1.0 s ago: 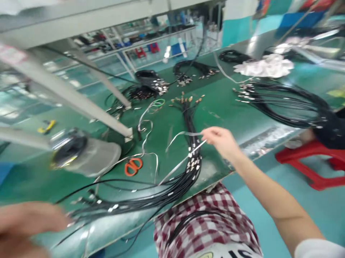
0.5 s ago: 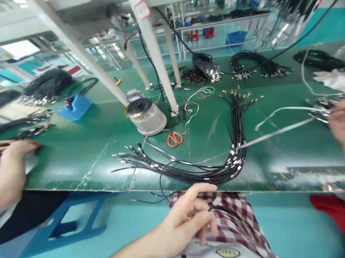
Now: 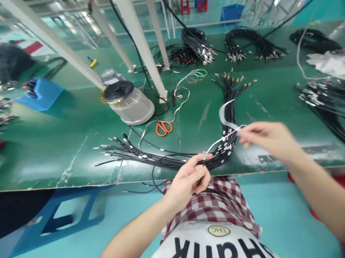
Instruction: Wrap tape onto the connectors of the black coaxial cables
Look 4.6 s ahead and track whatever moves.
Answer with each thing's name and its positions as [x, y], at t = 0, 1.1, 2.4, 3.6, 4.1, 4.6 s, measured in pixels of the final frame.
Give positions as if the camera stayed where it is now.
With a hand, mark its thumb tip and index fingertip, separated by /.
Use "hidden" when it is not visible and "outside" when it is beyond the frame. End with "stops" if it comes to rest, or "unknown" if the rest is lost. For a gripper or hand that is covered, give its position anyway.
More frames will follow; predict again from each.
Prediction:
white tape backing strip: [229, 135] [241, 130] stops
black coaxial cable: [153, 174] [148, 172] [146, 171] [143, 169] stops
left hand: [206, 167]/[212, 157] [217, 163]/[217, 157] [212, 160]/[211, 154] stops

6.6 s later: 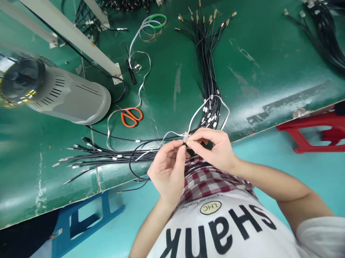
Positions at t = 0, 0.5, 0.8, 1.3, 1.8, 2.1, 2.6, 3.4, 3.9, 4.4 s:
white tape backing strip: [214, 96] [211, 96] [210, 94] [210, 94] [207, 96] [206, 99] [209, 100] stops
left hand: [184, 149]/[181, 142] [179, 146]/[176, 141] [177, 143]/[174, 139] [177, 145]/[175, 140] [178, 145]/[174, 147] [175, 146]/[176, 150] [177, 145]/[180, 151] [177, 145]/[179, 151] [179, 146]/[177, 148] [175, 145]/[177, 155]
right hand: [190, 144]/[188, 146] [187, 143]/[184, 142] [185, 141]/[183, 140] [182, 138]/[183, 140] [179, 139]/[180, 141] [177, 140]/[178, 142] [177, 141]/[179, 142] [181, 139]/[181, 141] [179, 138]/[181, 141] [176, 140]/[178, 142]

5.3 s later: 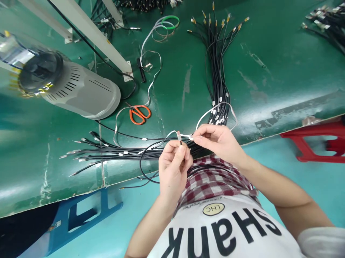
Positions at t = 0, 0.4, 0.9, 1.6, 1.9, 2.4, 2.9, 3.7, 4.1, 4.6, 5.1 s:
white tape backing strip: [222, 103] [222, 103] [223, 104] [224, 106] [227, 106] [230, 106] [229, 106] [238, 98] [236, 97] [234, 98] [232, 99]
black coaxial cable: [140, 163] [137, 163] [137, 163] [140, 162] [144, 162] [147, 161] [143, 163] [147, 161] [132, 165] stops
left hand: [184, 145]/[183, 150] [183, 146]/[182, 142] [189, 149]/[193, 148] [196, 153]/[194, 153] [196, 153]/[202, 157] [197, 155]/[205, 162] [193, 149]/[201, 153] [193, 147]/[199, 147] [197, 151]/[191, 143] [197, 151]/[196, 148] [199, 151]/[196, 147]
right hand: [194, 141]/[194, 141] [196, 142]/[194, 139] [195, 139]/[191, 138] [195, 145]/[195, 148] [196, 149]/[196, 150] [201, 154]/[196, 151] [200, 147]/[194, 146] [212, 147]/[199, 132] [212, 150]/[201, 131] [211, 153]/[199, 140] [209, 152]/[198, 136]

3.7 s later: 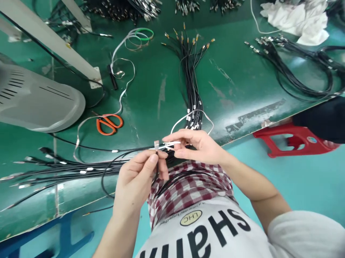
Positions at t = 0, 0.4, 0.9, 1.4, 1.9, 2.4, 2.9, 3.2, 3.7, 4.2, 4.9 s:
white tape backing strip: [196, 110] [194, 109] [192, 110] [192, 111] [194, 110] [197, 112] [196, 114] [195, 114] [192, 116] stops
black coaxial cable: [102, 179] [82, 187] [80, 187] [84, 185] [91, 182] [95, 184] [90, 188] [86, 189] [86, 189] [83, 192] [91, 192]
left hand: [159, 157]/[166, 157] [162, 161]/[157, 154] [164, 161]/[163, 158] [167, 161]/[163, 158] [159, 157]/[157, 159] [176, 183]/[180, 178] [181, 173]/[181, 172] [181, 176]/[181, 177] [175, 172]/[175, 171] [166, 162]/[166, 152] [164, 158]/[166, 149]
right hand: [175, 156]/[165, 142] [177, 159]/[165, 142] [176, 162]/[163, 150] [176, 161]/[163, 146] [182, 157]/[170, 144] [189, 157]/[181, 147] [190, 174]/[186, 170] [187, 183]/[185, 179] [190, 178]/[185, 180] [180, 162]/[171, 164] [178, 156]/[176, 158]

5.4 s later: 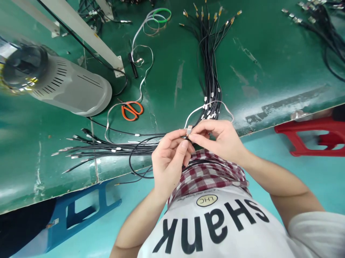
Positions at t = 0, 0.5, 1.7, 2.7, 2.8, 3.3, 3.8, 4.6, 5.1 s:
black coaxial cable: [130, 159] [132, 158] [128, 156] [138, 157] [138, 157] [135, 158] [136, 156] [137, 153] [131, 156]
left hand: [187, 142]/[188, 132] [188, 143]/[188, 131] [187, 146]/[185, 135] [188, 139]/[186, 135] [187, 138]/[185, 136] [184, 137]/[182, 135] [182, 136]/[182, 142] stops
right hand: [191, 137]/[191, 141] [190, 139]/[191, 142] [191, 138]/[193, 143] [194, 134]/[192, 137] [193, 135]/[191, 138] [190, 135]/[188, 136] [185, 132]/[184, 134] [182, 133]/[181, 135] [181, 134]/[181, 136]

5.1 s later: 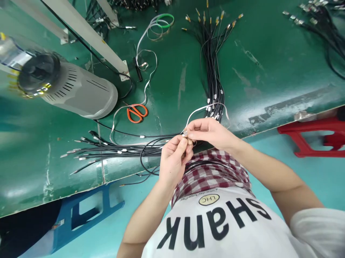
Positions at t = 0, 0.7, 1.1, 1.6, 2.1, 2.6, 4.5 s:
white tape backing strip: [214, 104] [194, 103] [179, 88] [156, 115] [102, 135] [128, 146] [127, 42]
black coaxial cable: [141, 157] [120, 178] [102, 190] [115, 153] [107, 170] [114, 165] [134, 145]
left hand: [187, 138]/[189, 145] [186, 161]/[192, 168] [182, 181]/[189, 185] [102, 167]/[99, 161] [95, 177]/[100, 171] [102, 190]/[100, 178] [102, 184]/[98, 177]
right hand: [187, 136]/[186, 138] [197, 119]/[197, 112] [178, 69]/[184, 73] [156, 116]/[170, 114] [65, 126]/[75, 131] [111, 142]/[103, 147] [155, 34]/[151, 29]

